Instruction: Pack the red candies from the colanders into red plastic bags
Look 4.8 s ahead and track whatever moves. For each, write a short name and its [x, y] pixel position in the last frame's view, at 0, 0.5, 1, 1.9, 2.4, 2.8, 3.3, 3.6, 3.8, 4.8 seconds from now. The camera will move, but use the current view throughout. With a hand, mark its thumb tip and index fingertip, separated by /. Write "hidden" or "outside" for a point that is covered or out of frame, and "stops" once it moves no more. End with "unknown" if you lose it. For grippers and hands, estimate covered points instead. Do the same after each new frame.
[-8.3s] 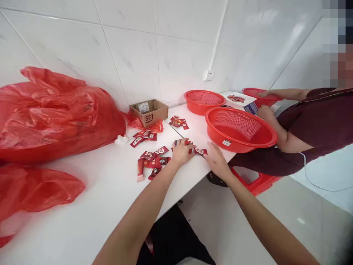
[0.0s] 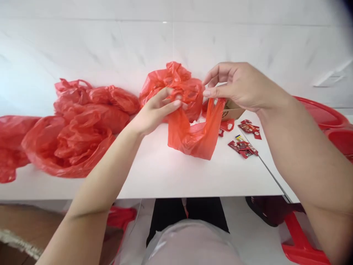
small red plastic bag: [194, 136] [171, 156] [177, 153] [182, 151] [181, 156] [181, 163] [180, 165] [181, 163] [183, 156] [186, 152]
left hand: [179, 105]/[183, 98] [192, 117]/[189, 124] [190, 137]/[190, 140] [177, 153]/[179, 155] [177, 145]/[181, 144] [177, 155]/[180, 154] [177, 160]/[181, 155] [176, 154]/[180, 154] [175, 159]/[175, 166] [189, 140]/[190, 142]
right hand: [203, 95]/[203, 89] [183, 114]/[180, 104] [195, 117]/[186, 120] [196, 126]/[196, 130] [188, 138]/[185, 141] [185, 146]/[184, 148] [184, 148]/[183, 150] [185, 143]/[185, 145] [194, 137]/[194, 140] [193, 138]/[192, 130]

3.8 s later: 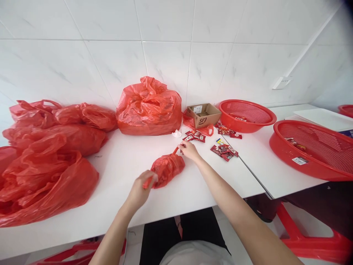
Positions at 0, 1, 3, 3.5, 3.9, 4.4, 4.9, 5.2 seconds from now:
crumpled red plastic bag: hidden hidden [33, 175] [33, 175] [21, 164] [166, 154] [176, 157] [174, 163]
left hand: [156, 175]/[158, 182] [168, 153]/[171, 154] unknown
right hand: [178, 146]/[179, 149] [173, 149]/[171, 142] [177, 176]/[177, 178] [176, 176]/[176, 178] [176, 176]/[177, 179] [170, 152]/[173, 141] [185, 158]/[186, 155] [201, 163]/[204, 154]

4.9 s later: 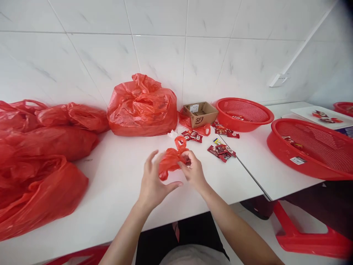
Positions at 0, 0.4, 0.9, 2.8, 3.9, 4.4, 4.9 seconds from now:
crumpled red plastic bag: [172, 160] [170, 165] [172, 175] hidden hidden hidden hidden
large red plastic bag: [74, 117] [74, 117] [74, 117] hidden [139, 156] [61, 159] [80, 161]
small red plastic bag: hidden hidden hidden hidden hidden [129, 168] [126, 143]
left hand: [174, 178]/[162, 157] [139, 161]/[139, 162] [153, 159]/[152, 159] unknown
right hand: [180, 161]/[182, 158] [197, 166]/[201, 156] [178, 177]/[171, 163] [177, 166]/[177, 170] [154, 170]/[160, 148] [125, 161]/[128, 134] [147, 151]/[146, 147]

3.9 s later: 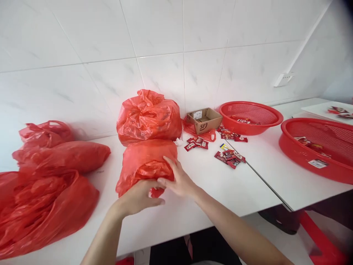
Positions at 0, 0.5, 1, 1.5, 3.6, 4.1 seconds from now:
large red plastic bag: [146, 166] [74, 175] [88, 178] [102, 180] stops
small red plastic bag: hidden [137, 178] [134, 153] [132, 183] [191, 175] [197, 178]
left hand: [163, 199]/[166, 192] [9, 181]/[13, 174] unknown
right hand: [161, 179]/[165, 157] [133, 172]/[135, 146] [154, 161]/[153, 156] [150, 182]/[148, 167] [221, 158]/[216, 145] [225, 150]/[224, 150]

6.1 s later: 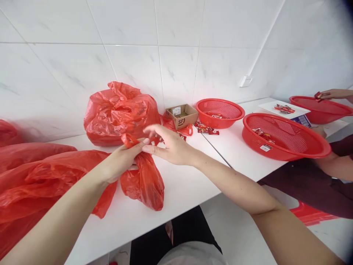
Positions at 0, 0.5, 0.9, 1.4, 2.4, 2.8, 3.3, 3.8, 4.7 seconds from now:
small red plastic bag: [143, 180] [154, 170] [153, 185] [164, 171] [152, 178] [141, 175] [128, 186] [146, 181] [136, 190]
right hand: [144, 148]/[143, 138] [154, 145]/[147, 141] [162, 152]/[160, 155] [160, 141]/[162, 147] [151, 157]/[149, 153] [146, 159]/[143, 163] [138, 166]/[137, 155] [140, 166]/[136, 154] [146, 163]/[142, 156]

